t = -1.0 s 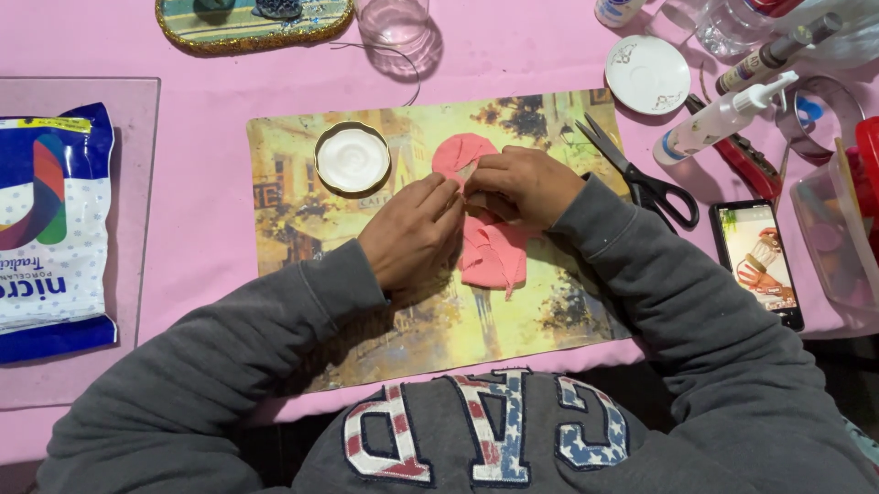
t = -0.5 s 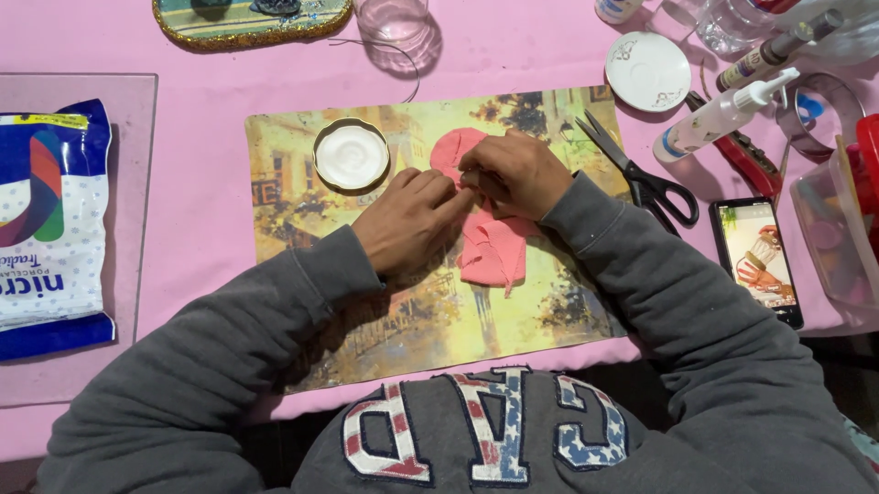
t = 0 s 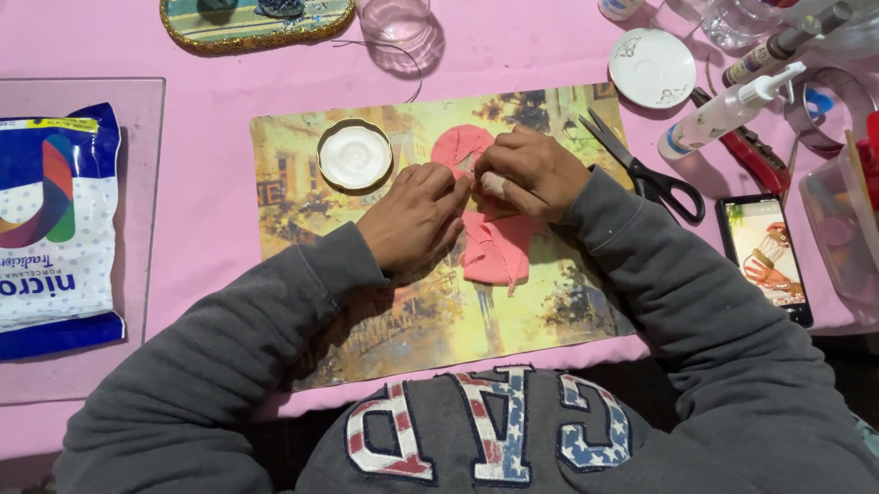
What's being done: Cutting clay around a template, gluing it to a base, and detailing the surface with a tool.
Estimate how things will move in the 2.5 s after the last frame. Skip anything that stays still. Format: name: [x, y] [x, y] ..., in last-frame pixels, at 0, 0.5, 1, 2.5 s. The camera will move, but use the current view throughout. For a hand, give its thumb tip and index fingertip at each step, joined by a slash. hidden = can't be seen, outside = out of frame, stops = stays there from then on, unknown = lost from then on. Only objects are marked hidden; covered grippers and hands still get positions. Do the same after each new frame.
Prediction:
left hand: [464, 224]/[463, 197] [461, 222]/[468, 175] [464, 222]/[465, 185] [464, 227]/[470, 188]
right hand: [481, 179]/[478, 175] [485, 161]/[486, 168] [481, 146]/[474, 162] [471, 164]/[474, 162]

